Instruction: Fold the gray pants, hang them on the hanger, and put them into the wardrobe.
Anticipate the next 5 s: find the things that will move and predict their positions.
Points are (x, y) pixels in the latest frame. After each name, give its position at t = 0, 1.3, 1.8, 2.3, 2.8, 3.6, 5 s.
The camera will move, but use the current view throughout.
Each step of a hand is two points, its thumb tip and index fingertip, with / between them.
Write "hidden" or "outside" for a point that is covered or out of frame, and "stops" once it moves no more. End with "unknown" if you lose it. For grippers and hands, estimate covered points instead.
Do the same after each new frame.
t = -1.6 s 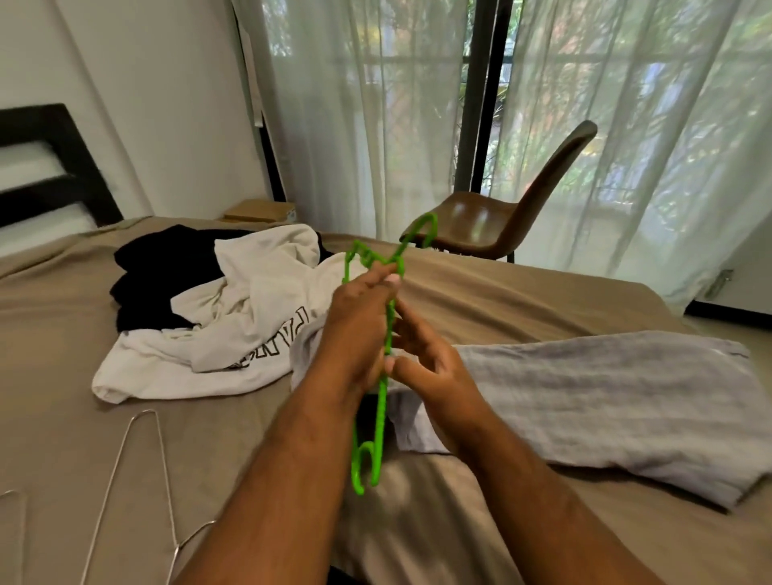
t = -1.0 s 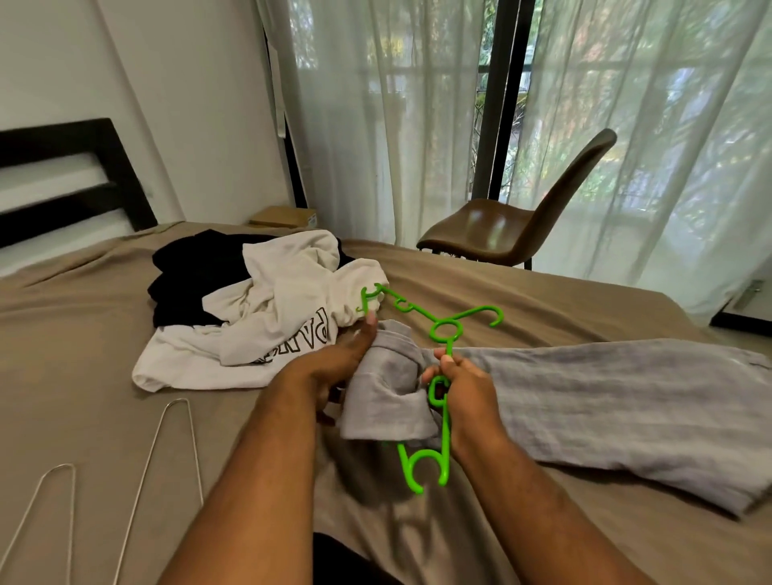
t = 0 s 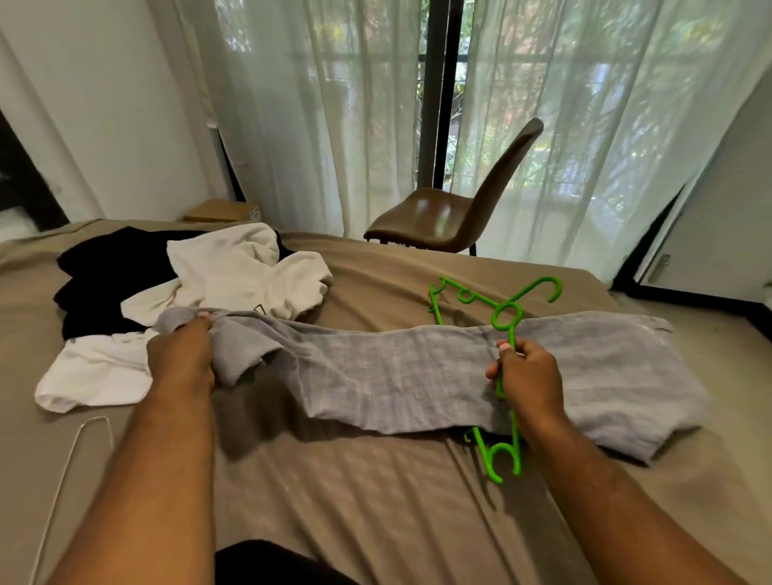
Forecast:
green plastic hanger: (504, 323) outside outside outside outside outside outside
gray pants: (440, 376) (661, 206) (645, 206) (688, 274) (710, 242) outside outside
left hand: (206, 316)/(173, 339) (540, 398)/(524, 350) (681, 413)/(631, 320) (680, 332)/(679, 307) (739, 99)/(737, 138) outside outside
right hand: (506, 339)/(495, 347) outside outside outside outside outside outside

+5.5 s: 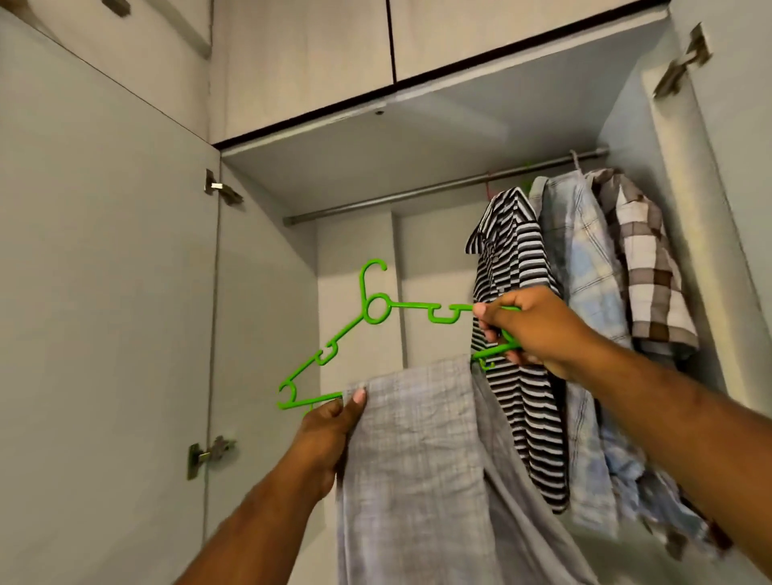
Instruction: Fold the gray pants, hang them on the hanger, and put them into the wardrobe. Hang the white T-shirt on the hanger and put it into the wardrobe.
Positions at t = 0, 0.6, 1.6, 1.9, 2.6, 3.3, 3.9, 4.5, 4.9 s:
green plastic hanger: (376, 320) (409, 293) (455, 213) (454, 222) (420, 252) hidden hidden hidden hidden
gray pants: (422, 482) (441, 377) (485, 305) (490, 310) (453, 346) hidden hidden hidden hidden
left hand: (366, 394)/(374, 411) (401, 334)/(410, 344) (439, 298)/(438, 282) (438, 301)/(437, 287) (440, 336)/(442, 320) outside unknown
right hand: (476, 307)/(481, 329) (460, 281)/(466, 301) (482, 184)/(495, 181) (482, 189)/(491, 189) (463, 268)/(459, 255) outside unknown

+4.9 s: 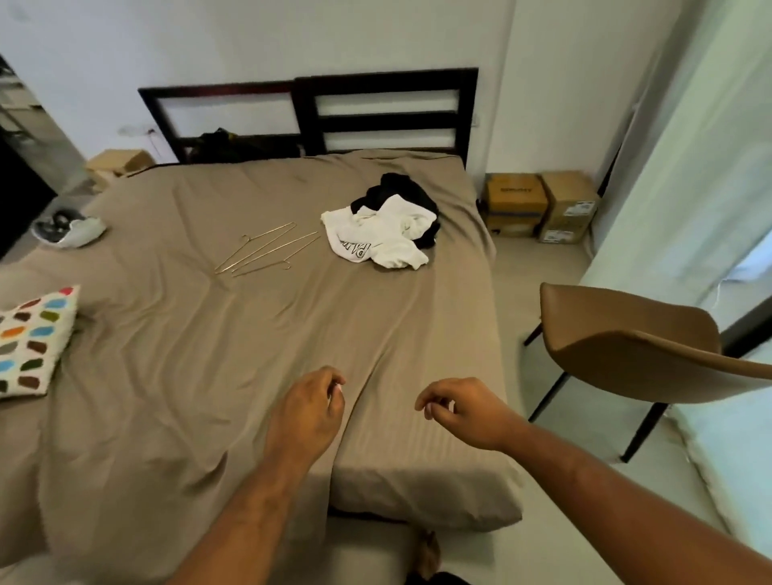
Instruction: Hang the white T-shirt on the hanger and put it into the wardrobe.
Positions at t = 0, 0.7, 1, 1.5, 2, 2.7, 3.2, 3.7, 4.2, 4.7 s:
white PANTHER T-shirt: (379, 232) (379, 232) (379, 232) (379, 232) (369, 231) (322, 268) (309, 276) (297, 267) (259, 237) (303, 238)
left hand: (337, 387)/(341, 382) (316, 341)/(322, 338) (317, 333)/(322, 320) (308, 362)/(319, 340) (306, 360)/(315, 350) (287, 316)/(295, 312) (208, 161)/(219, 167) (154, 209)/(192, 184) unknown
right hand: (432, 405)/(417, 409) (406, 356)/(395, 357) (396, 356)/(389, 360) (367, 279)/(369, 272) (369, 258)/(368, 259) (301, 306)/(288, 295) (328, 279)/(335, 276) (404, 246)/(396, 242) (299, 212)/(306, 225) (323, 218)/(316, 228)

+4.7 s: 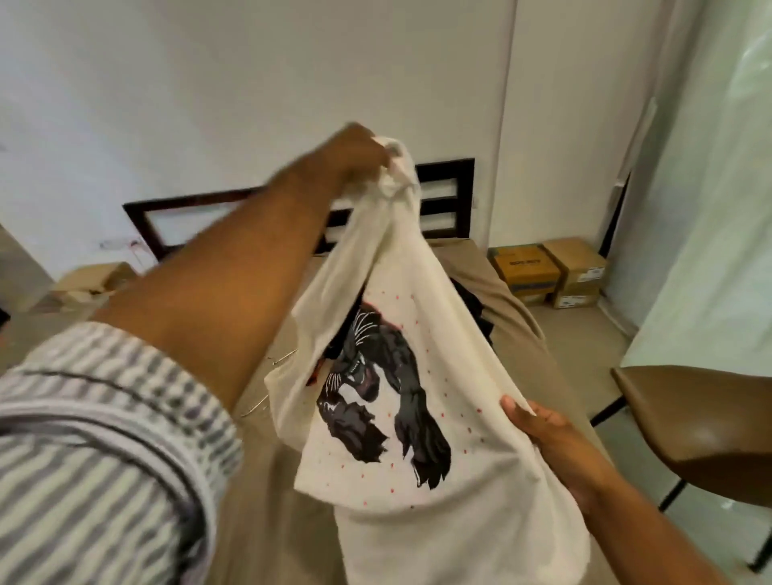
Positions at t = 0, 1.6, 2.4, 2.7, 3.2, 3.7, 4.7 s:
white PANTHER T-shirt: (416, 398) (402, 507) (422, 510) (428, 542) (426, 535) (431, 537) (432, 526)
left hand: (391, 172)/(384, 173) (240, 550)/(233, 534) outside outside outside/(513, 566) (487, 568)/(487, 542) (296, 420)/(289, 403)
right hand: (503, 404)/(482, 411) outside outside outside (550, 481)/(551, 492) (555, 473)/(575, 456) (404, 544)/(399, 504)

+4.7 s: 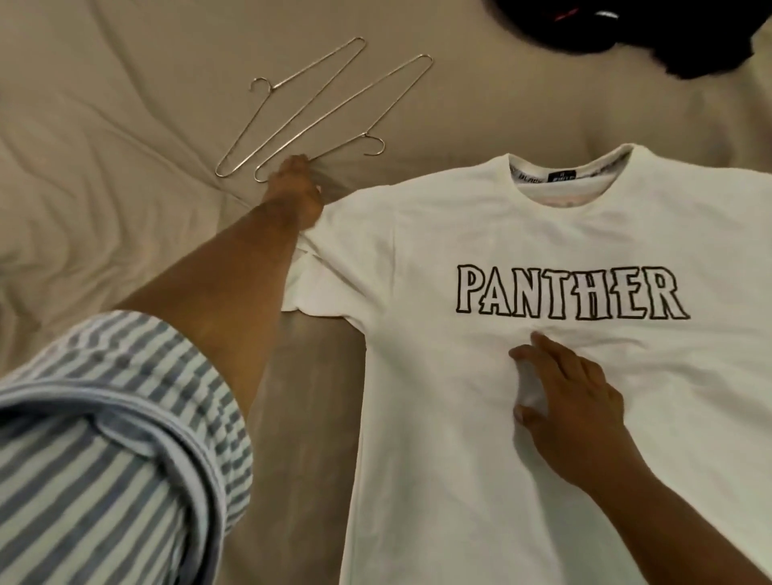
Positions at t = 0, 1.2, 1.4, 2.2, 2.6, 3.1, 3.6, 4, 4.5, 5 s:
white PANTHER T-shirt: (567, 374) (567, 374) (567, 374) (573, 386) (597, 382) (590, 378) (598, 385) (659, 388) hidden hidden
metal wire hanger: (350, 121) (709, 259) outside (728, 63) (572, 86) (568, 166) (541, 193) (580, 139) outside hidden
left hand: (316, 187)/(301, 157) (599, 338)/(604, 318) (567, 266)/(568, 238) (503, 207)/(497, 179) (514, 173)/(509, 132) (501, 183)/(489, 151) (543, 188)/(545, 170) (573, 148)/(563, 114) unknown
right hand: (518, 410)/(515, 348) outside outside outside (713, 96)/(693, 99) (693, 148)/(688, 159) (607, 167)/(595, 157) (651, 73)/(645, 57) unknown

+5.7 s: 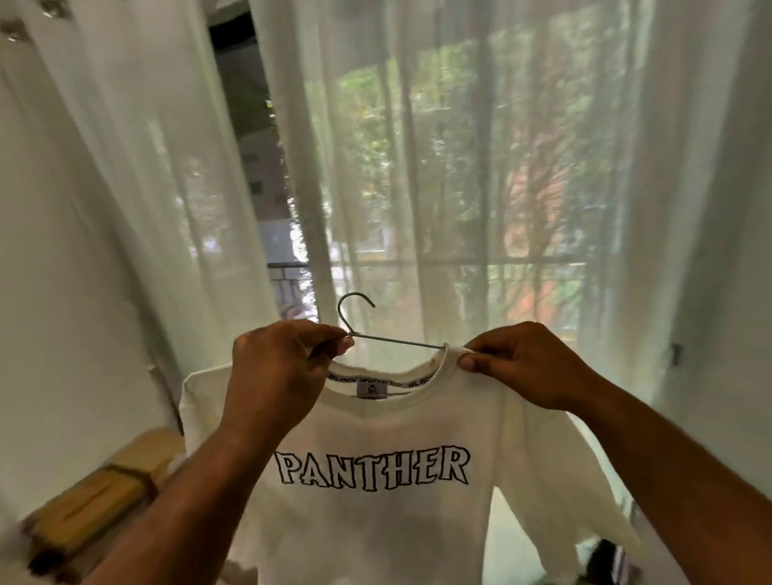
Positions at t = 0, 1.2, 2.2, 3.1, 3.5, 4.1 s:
white PANTHER T-shirt: (374, 495) outside hidden hidden hidden hidden
metal wire hanger: (359, 343) outside hidden hidden hidden hidden
left hand: (347, 340)/(351, 333) outside unknown
right hand: (461, 360)/(458, 360) outside unknown

